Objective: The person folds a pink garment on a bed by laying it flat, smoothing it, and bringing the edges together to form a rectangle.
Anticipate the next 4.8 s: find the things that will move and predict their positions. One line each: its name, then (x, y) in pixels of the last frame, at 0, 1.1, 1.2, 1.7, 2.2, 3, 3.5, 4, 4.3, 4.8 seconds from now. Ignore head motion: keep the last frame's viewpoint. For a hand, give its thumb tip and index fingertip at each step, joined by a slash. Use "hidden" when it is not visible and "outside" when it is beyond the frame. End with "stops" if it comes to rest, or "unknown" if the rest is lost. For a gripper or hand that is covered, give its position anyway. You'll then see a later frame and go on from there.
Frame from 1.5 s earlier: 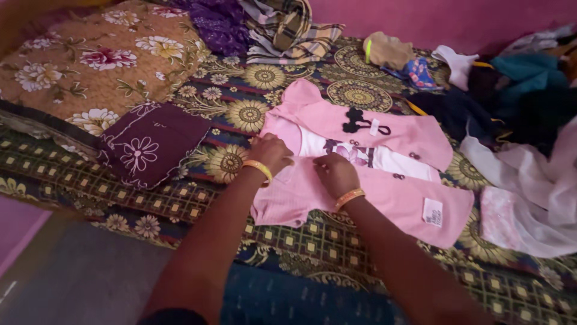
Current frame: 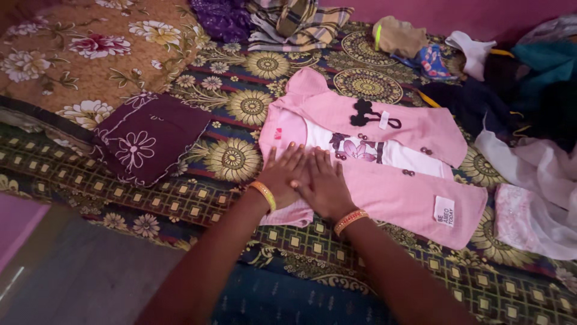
left hand: (305, 183)/(307, 151) (316, 198)/(301, 153) (315, 207)/(302, 157) (322, 208)/(308, 157) (323, 203)/(305, 157) (318, 204)/(297, 157) (316, 203)/(299, 155) (310, 205)/(299, 157) (311, 204)/(298, 156) (315, 206)/(295, 158)
right hand: (293, 180)/(313, 153) (357, 207)/(380, 171) (325, 221)/(339, 176) (320, 223)/(339, 184) (358, 218)/(387, 188) (335, 219)/(357, 182) (314, 244)/(311, 214) (292, 191)/(309, 154) (292, 190)/(307, 155) (373, 206)/(402, 175)

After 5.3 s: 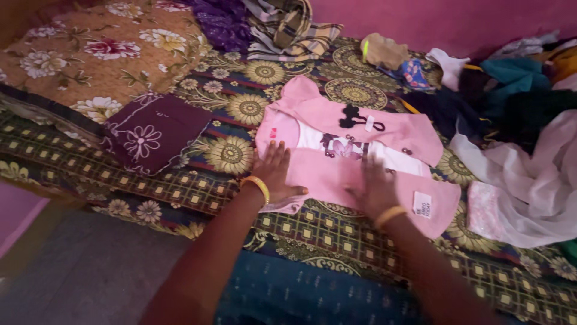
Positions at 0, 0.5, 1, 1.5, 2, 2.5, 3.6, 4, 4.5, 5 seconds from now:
left hand: (306, 192)/(286, 149) (302, 192)/(287, 152) (305, 195)/(286, 153) (304, 191)/(285, 152) (290, 175)/(272, 143) (269, 112)/(265, 96) (273, 107)/(269, 108) (280, 114)/(296, 104) (278, 118)/(284, 110) (297, 113)/(284, 91)
right hand: (345, 186)/(367, 157) (288, 181)/(303, 151) (303, 185)/(318, 156) (368, 195)/(395, 170) (346, 191)/(366, 165) (317, 125)/(321, 116) (294, 107)/(295, 99) (311, 140)/(328, 111) (378, 149)/(388, 132) (410, 152)/(424, 151)

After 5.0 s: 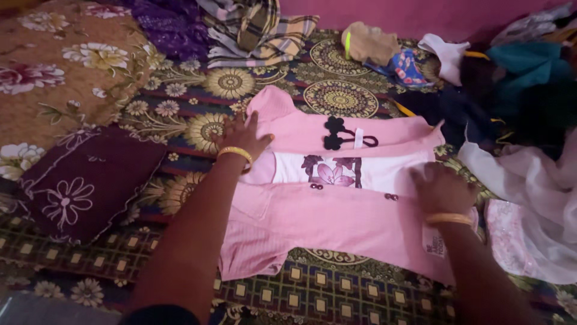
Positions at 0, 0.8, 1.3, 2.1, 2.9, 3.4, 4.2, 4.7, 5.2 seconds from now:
pink top with white front panel: (347, 179) (350, 183) (348, 182) (344, 213) (342, 232) (342, 232) (340, 227) (340, 221) (337, 206)
left hand: (273, 139)/(254, 112) (276, 143)/(256, 112) (267, 108)/(237, 94) (237, 180)/(216, 117) (230, 267)/(238, 253) (250, 283)/(239, 274) (238, 274)/(254, 259) (232, 272)/(245, 260) (374, 286)/(371, 266)
right hand: (413, 174)/(429, 170) (458, 174)/(461, 176) (414, 127)/(405, 104) (449, 212)/(447, 202) (438, 279)/(433, 269) (428, 282)/(429, 273) (461, 234)/(468, 232) (471, 227)/(476, 226) (471, 222)/(478, 221)

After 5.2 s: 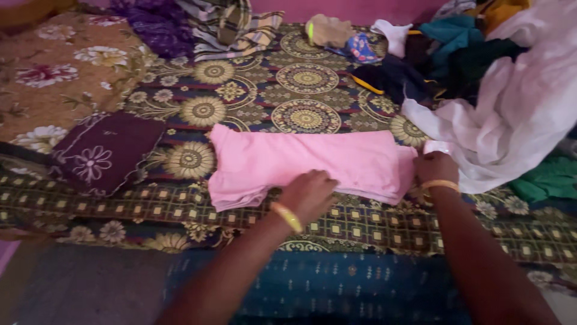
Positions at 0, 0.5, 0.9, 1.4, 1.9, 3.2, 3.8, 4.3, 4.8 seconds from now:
left hand: (335, 201)/(333, 187) (390, 200)/(389, 197) (391, 206)/(393, 202) (283, 186)/(267, 161) (282, 180)/(254, 161) (262, 169)/(239, 141) (258, 169)/(234, 143) (264, 181)/(252, 157) (212, 187)/(233, 177)
right hand: (417, 158)/(424, 159) (417, 155)/(426, 155) (414, 153)/(420, 153) (288, 176)/(299, 149) (345, 160)/(376, 139) (299, 167)/(324, 140) (321, 162)/(347, 139) (279, 172)/(303, 144) (264, 207)/(250, 198)

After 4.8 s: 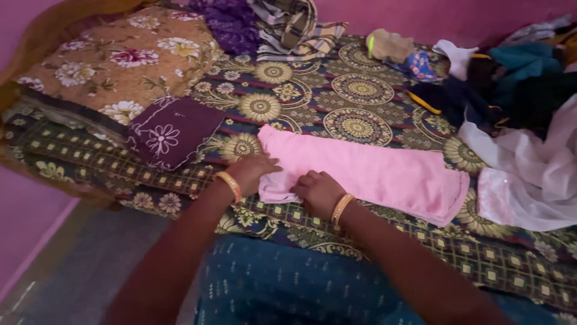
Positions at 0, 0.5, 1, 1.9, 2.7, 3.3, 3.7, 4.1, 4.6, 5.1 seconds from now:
left hand: (258, 176)/(278, 170) (285, 176)/(272, 161) (281, 151)/(272, 154) (288, 166)/(293, 152) (301, 196)/(311, 181) (298, 193)/(302, 189) (307, 162)/(304, 158) (299, 143)/(288, 140) (299, 146)/(289, 147) (286, 149)/(281, 148)
right hand: (305, 202)/(293, 191) (314, 166)/(317, 161) (312, 167)/(319, 161) (318, 181)/(321, 167) (315, 178)/(316, 166) (310, 186)/(314, 171) (307, 186)/(311, 172) (310, 174)/(316, 165) (313, 165)/(319, 168) (319, 163)/(325, 166)

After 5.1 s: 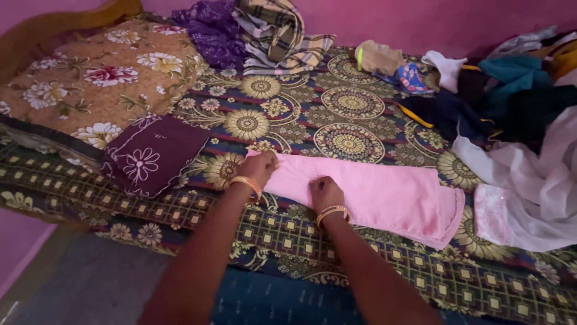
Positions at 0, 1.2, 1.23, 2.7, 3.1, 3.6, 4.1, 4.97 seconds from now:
left hand: (277, 167)/(272, 166) (294, 170)/(302, 154) (293, 169)/(301, 154) (302, 167)/(306, 149) (293, 170)/(299, 153) (319, 169)/(318, 154) (323, 183)/(308, 152) (330, 183)/(315, 154)
right hand: (312, 180)/(319, 183) (313, 182)/(317, 185) (313, 182)/(317, 185) (303, 167)/(327, 145) (388, 178)/(417, 159) (342, 170)/(365, 144) (383, 179)/(410, 158) (413, 176)/(412, 174)

